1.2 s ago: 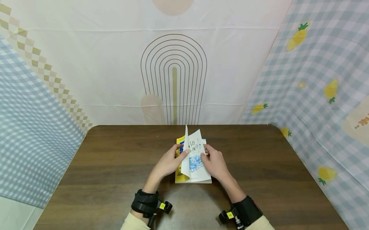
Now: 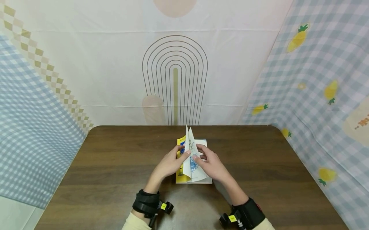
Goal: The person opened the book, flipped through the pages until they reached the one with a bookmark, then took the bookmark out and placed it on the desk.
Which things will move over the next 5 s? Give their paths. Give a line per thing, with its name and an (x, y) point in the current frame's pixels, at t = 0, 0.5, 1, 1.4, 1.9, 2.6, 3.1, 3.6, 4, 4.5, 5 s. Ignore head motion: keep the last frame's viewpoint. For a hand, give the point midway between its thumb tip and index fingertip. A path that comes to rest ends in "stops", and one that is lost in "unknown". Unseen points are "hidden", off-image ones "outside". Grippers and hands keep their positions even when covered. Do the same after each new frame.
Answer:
left hand: (188, 148) (188, 148) (188, 148) (188, 148) (188, 149) (189, 151) (189, 155) (189, 156) (188, 155) stops

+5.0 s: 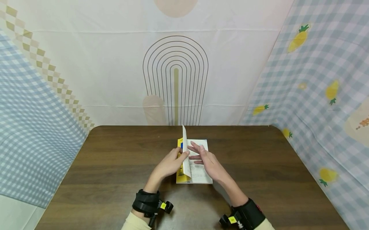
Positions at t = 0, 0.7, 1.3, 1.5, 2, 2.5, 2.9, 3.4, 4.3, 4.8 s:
right hand: (196, 144) (201, 142) (200, 143) (200, 145) (201, 150) unknown

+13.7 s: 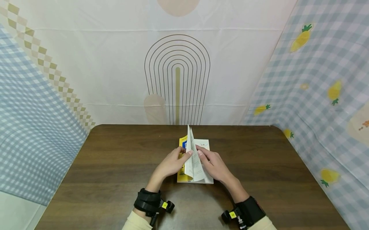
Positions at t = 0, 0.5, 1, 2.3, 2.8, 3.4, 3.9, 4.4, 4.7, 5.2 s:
right hand: (198, 149) (195, 150) (193, 152) (192, 154) unknown

